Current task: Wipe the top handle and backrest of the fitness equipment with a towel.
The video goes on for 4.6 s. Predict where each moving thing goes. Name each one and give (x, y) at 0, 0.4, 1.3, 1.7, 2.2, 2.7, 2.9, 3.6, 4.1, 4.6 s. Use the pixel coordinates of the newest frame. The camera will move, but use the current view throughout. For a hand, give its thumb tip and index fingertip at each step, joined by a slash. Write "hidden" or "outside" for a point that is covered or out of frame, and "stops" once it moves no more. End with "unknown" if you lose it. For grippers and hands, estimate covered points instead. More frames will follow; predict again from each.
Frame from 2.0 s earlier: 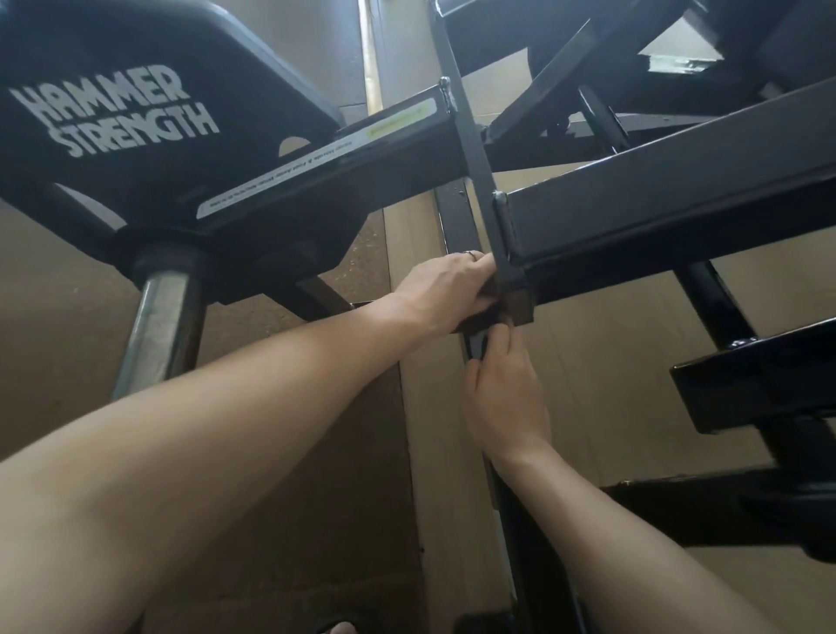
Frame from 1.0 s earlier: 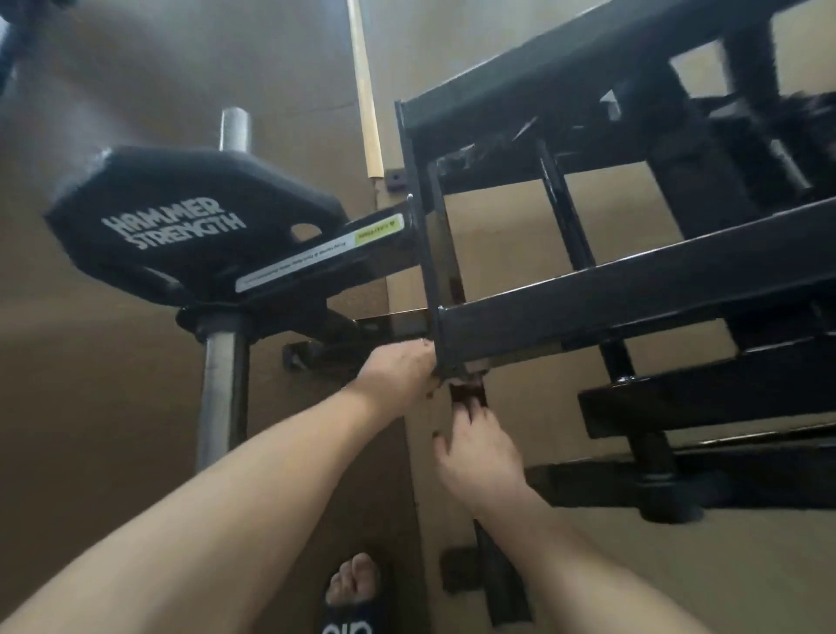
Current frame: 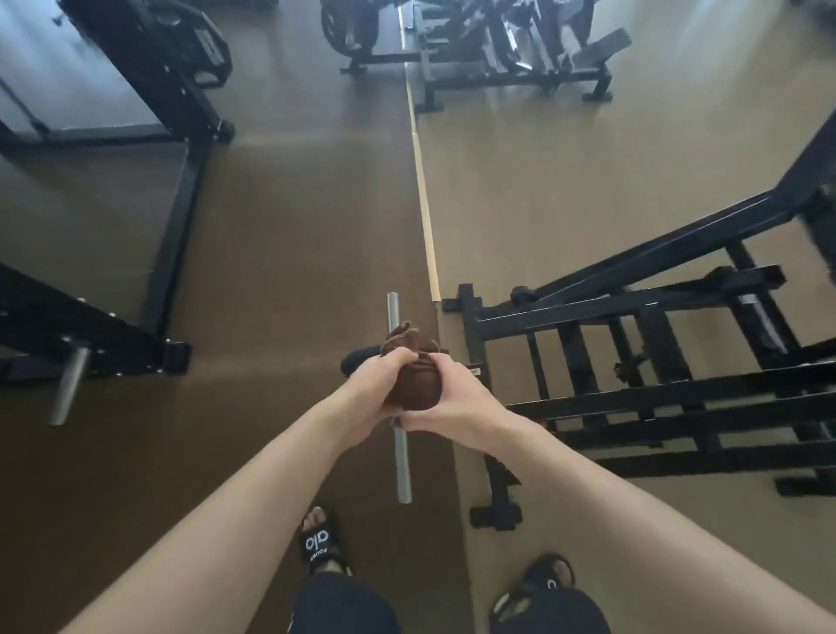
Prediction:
brown towel: (415, 374) (274, 316) (269, 124) (280, 58) (388, 80) (468, 137) (486, 164) (477, 323) (486, 354) (475, 319)
left hand: (412, 358)/(419, 362) (251, 317)/(256, 270) (273, 109)/(283, 104) (296, 47)/(305, 50) (404, 68)/(411, 77) (473, 135)/(493, 148) (486, 164)/(501, 178) (474, 289)/(483, 307) (491, 307)/(495, 321) (489, 312)/(495, 320)
right hand: (394, 426)/(410, 365) (267, 344)/(278, 316) (281, 148)/(323, 118) (251, 65)/(324, 57) (392, 84)/(409, 82) (458, 135)/(492, 149) (475, 153)/(506, 175) (470, 317)/(480, 335) (484, 343)/(492, 361) (474, 306)/(477, 319)

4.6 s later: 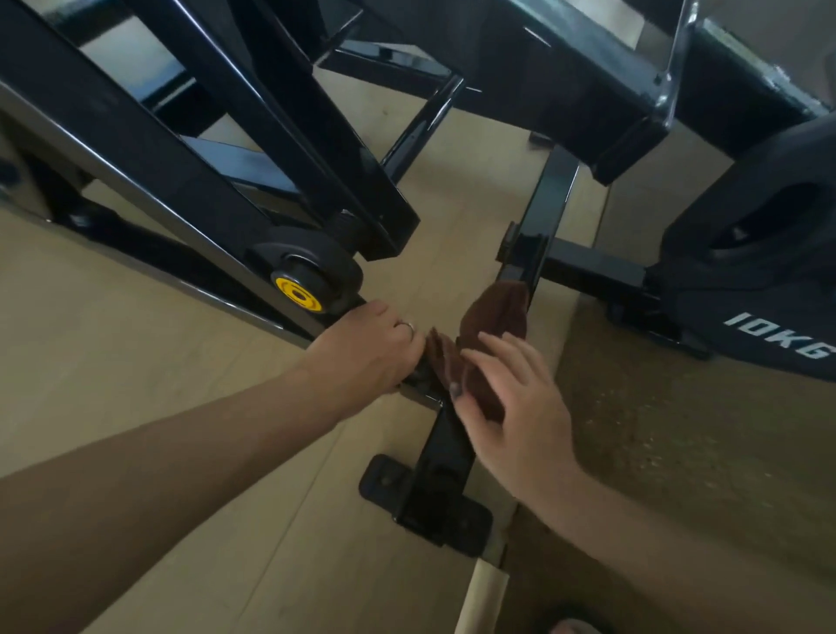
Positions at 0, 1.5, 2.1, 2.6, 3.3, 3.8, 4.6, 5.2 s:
brown towel: (483, 342) (384, 484) (433, 419) (492, 260) (498, 258) (479, 329) (396, 323) (441, 306)
left hand: (410, 362)/(410, 329) (407, 372)/(410, 336) (411, 371)/(415, 336) (416, 369)/(419, 334) (408, 372)/(411, 339) (328, 358)/(401, 295) (316, 317)/(321, 249) (324, 317)/(319, 251)
right hand: (458, 388)/(464, 353) (384, 539)/(376, 496) (451, 425)/(442, 390) (491, 281)/(498, 256) (500, 284)/(508, 264) (458, 373)/(462, 348) (359, 315)/(378, 322) (408, 320)/(437, 303)

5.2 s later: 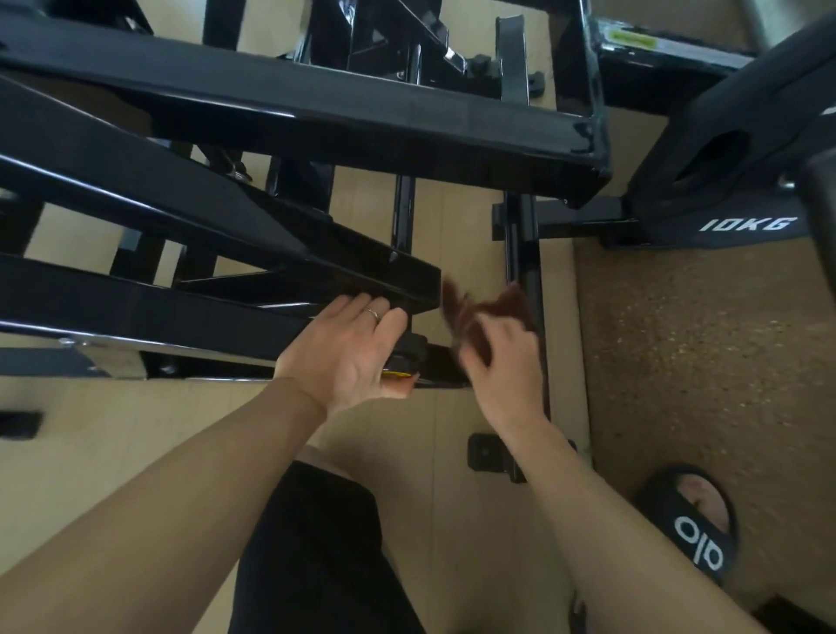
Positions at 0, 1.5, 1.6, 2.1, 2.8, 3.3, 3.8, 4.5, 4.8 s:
brown towel: (481, 320) (480, 361) (473, 371) (459, 375) (366, 310) (296, 357) (288, 334) (211, 334) (152, 324)
left hand: (408, 374)/(387, 333) (410, 372)/(390, 329) (411, 372)/(390, 331) (413, 377)/(388, 336) (214, 363)/(173, 287) (186, 346)/(154, 314) (185, 329)/(165, 309) (189, 364)/(157, 264) (183, 389)/(99, 264)
right hand: (462, 343)/(475, 317) (454, 396)/(456, 360) (459, 385)/(454, 365) (459, 385)/(452, 380) (331, 345)/(337, 328) (302, 369)/(314, 328) (296, 319)/(315, 298) (219, 328)/(224, 288) (124, 335)/(136, 280)

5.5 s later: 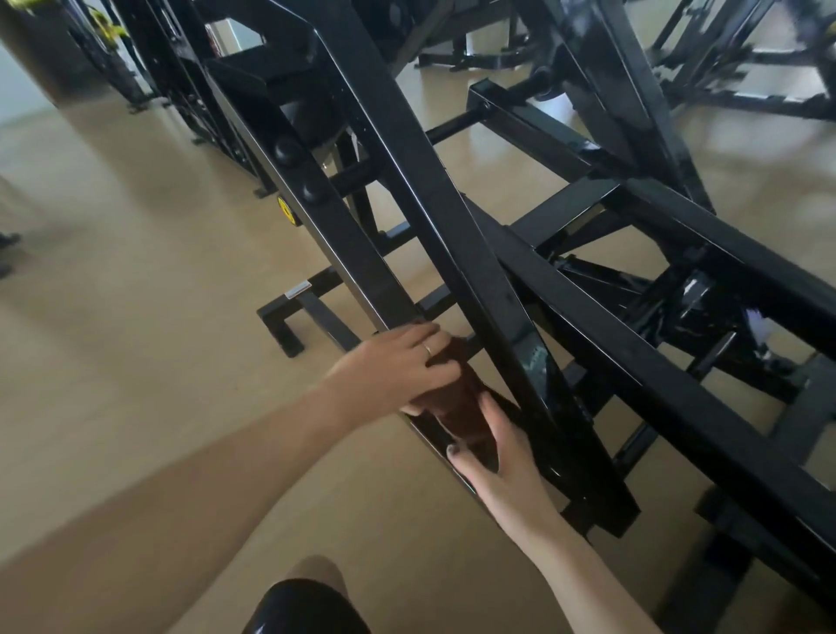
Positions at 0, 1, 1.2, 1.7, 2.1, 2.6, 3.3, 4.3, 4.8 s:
brown towel: (453, 392) (427, 324) (377, 253) (368, 268) (326, 211) (359, 202) (246, 186) (259, 53) (297, 145)
left hand: (414, 409)/(446, 362) (422, 342)/(424, 302) (378, 274)/(364, 230) (375, 273)/(360, 255) (337, 230)/(307, 192) (360, 196)/(354, 136) (240, 198)/(217, 167) (256, 52)/(235, 32) (318, 185)/(305, 135)
right hand: (448, 446)/(482, 385) (466, 451)/(489, 400) (440, 427)/(473, 374) (388, 344)/(417, 319) (390, 346)/(424, 323) (388, 343)/(418, 325) (349, 294)/(393, 275) stops

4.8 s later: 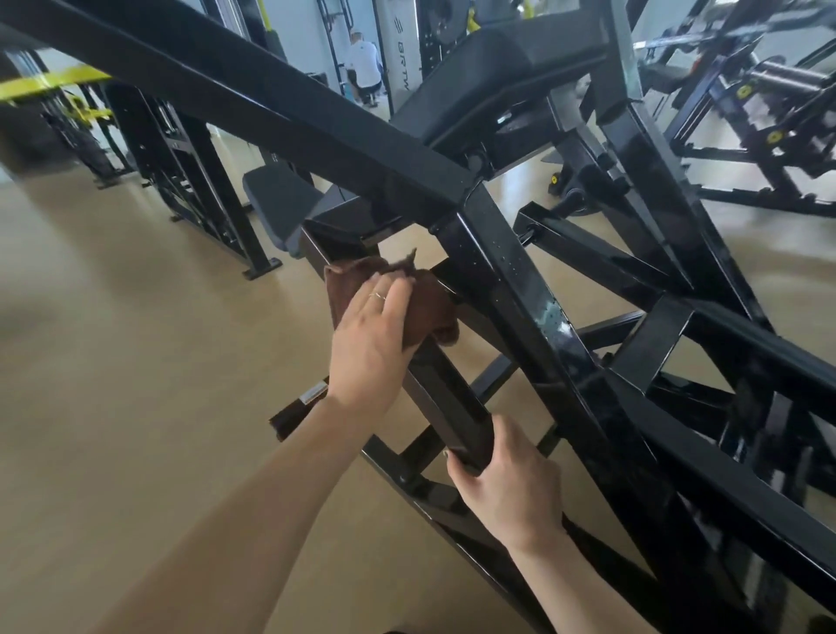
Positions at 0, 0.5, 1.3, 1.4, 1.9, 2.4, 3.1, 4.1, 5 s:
brown towel: (398, 301) (398, 273) (549, 510) (574, 532) outside (759, 610) outside outside outside
left hand: (420, 341)/(409, 292) (412, 279)/(400, 252) (571, 536)/(567, 492) (602, 559)/(587, 514) (714, 532)/(682, 562) (764, 568)/(732, 551) (629, 508)/(620, 439) (652, 519)/(627, 438) (649, 518)/(622, 436)
right hand: (449, 451)/(491, 425) (448, 450)/(490, 424) (573, 595)/(565, 548) (625, 622)/(606, 588) outside/(762, 563) (762, 609)/(769, 557) outside outside outside

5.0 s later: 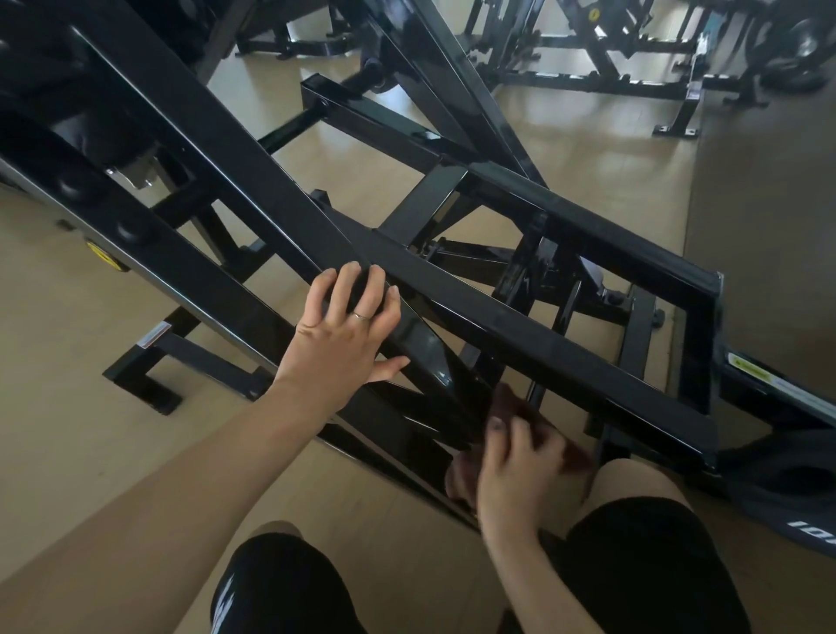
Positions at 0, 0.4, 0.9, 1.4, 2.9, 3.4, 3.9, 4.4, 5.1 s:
brown towel: (509, 444) (486, 419) (434, 358) (508, 435) (389, 322) (391, 316) (408, 319) (335, 249) (233, 160)
left hand: (404, 350)/(378, 286) (402, 349)/(377, 285) (369, 317)/(357, 225) (361, 316)/(338, 241) (364, 318)/(344, 240) (318, 279)/(285, 182) (323, 277)/(292, 180) (219, 201)/(154, 43) (168, 146)/outside
right hand: (495, 424)/(495, 428) (473, 413)/(478, 408) (414, 375)/(423, 342) (495, 431)/(500, 429) (375, 325)/(382, 301) (371, 337)/(387, 296) (390, 349)/(400, 310) (321, 280)/(332, 235) (227, 211)/(203, 144)

